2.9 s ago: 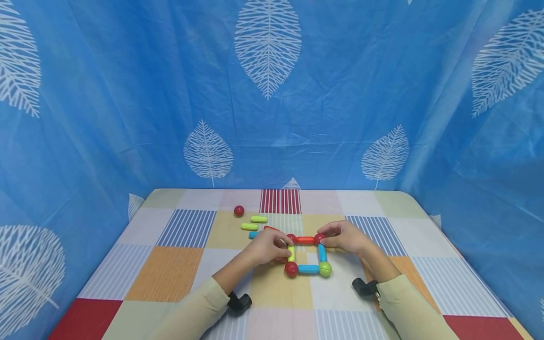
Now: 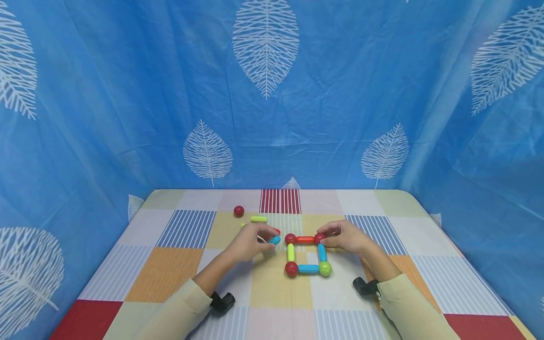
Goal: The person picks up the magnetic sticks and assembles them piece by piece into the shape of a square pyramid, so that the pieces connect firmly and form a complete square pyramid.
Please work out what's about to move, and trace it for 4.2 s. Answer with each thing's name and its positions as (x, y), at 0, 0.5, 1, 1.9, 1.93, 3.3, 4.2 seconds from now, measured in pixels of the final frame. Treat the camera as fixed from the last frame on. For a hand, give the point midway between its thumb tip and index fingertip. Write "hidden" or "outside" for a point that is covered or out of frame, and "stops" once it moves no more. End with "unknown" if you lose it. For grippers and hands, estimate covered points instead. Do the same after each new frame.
blue magnetic stick: (275, 241) (284, 249) (291, 256) (292, 258) (292, 258) (308, 262) (314, 260)
left hand: (279, 243) (288, 253) (295, 257) (294, 269) (294, 269) (291, 247) (280, 232)
right hand: (321, 240) (321, 240) (321, 240) (320, 239) (320, 239) (330, 255) (329, 250)

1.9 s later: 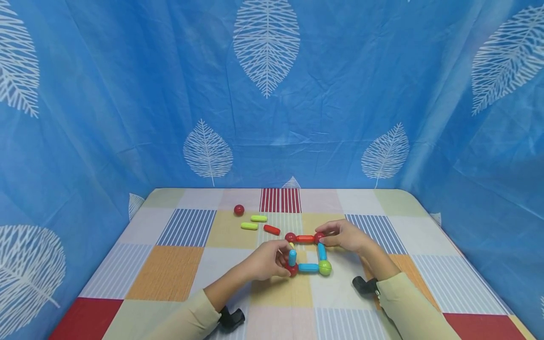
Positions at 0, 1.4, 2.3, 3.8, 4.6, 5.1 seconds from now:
blue magnetic stick: (292, 257) (308, 261) (314, 259) stops
red magnetic stick: (272, 230) hidden (275, 231) (275, 226) (280, 225) (285, 228)
left hand: (294, 269) (291, 246) (280, 231) (280, 231) (285, 229) (289, 233)
right hand: (320, 238) (330, 255) (329, 249) stops

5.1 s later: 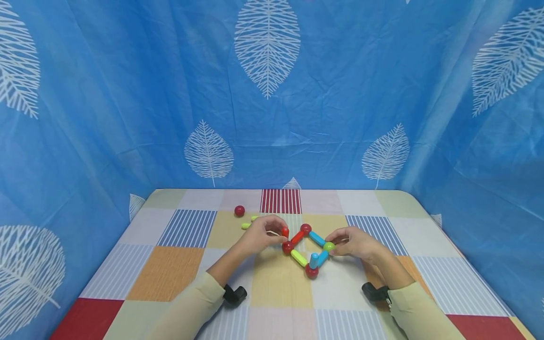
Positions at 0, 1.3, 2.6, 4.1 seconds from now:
lime green magnetic stick: (299, 258) (303, 262) (315, 252) (315, 252)
blue magnetic stick: (314, 261) (323, 258) (328, 235) (327, 235)
red magnetic stick: (286, 232) (290, 247) (305, 252) (306, 252)
left hand: (290, 236) (288, 249) (285, 241) (272, 234)

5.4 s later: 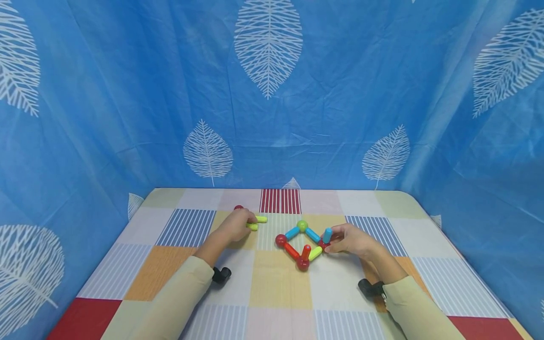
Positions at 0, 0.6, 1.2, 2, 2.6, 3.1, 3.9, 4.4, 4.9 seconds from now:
lime green magnetic stick: (315, 253) (315, 253) (315, 253) (315, 253) (315, 253) (319, 243) (316, 242) (308, 233) (309, 232)
blue magnetic stick: (327, 235) (327, 235) (327, 235) (327, 235) (327, 235) (324, 226) (315, 220) (299, 215) (299, 214)
red magnetic stick: (305, 252) (305, 252) (305, 252) (305, 252) (305, 252) (317, 252) (325, 244) (322, 232) (322, 232)
lime green magnetic stick: (252, 227) (256, 227) (268, 227) (281, 229) (283, 231) (286, 240) (292, 249) (303, 251) (303, 251)
left hand: (255, 228) (263, 230) (272, 230) (285, 229) (286, 232) (283, 242) (290, 230) (282, 241) (282, 242)

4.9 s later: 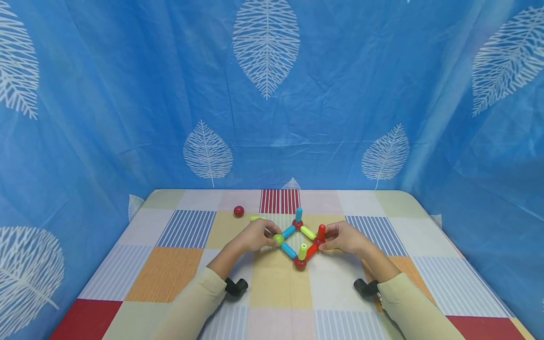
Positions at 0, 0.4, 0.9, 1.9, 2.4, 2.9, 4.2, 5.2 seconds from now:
blue magnetic stick: (298, 214) (298, 215) (298, 215) (298, 215) (298, 215) (298, 215) (298, 215) (287, 215)
lime green magnetic stick: (255, 218) (255, 218) (255, 218) (261, 219) (262, 220) (265, 220) (278, 231) (276, 237)
left hand: (282, 242) (277, 238) (265, 224) (266, 221) (266, 222) (270, 222) (283, 231) (277, 249)
right hand: (320, 245) (321, 245) (321, 245) (320, 246) (320, 245) (320, 244) (320, 244) (313, 261)

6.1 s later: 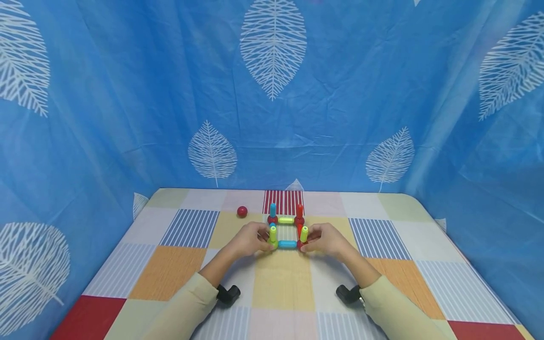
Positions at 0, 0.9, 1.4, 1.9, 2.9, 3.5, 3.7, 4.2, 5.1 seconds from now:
left hand: (275, 245) (275, 243) (278, 232) (280, 230) (275, 207) (282, 216) (282, 216) (271, 211) (247, 208)
right hand: (305, 246) (304, 243) (301, 233) (298, 231) (303, 208) (296, 215) (296, 216) (302, 216) (304, 243)

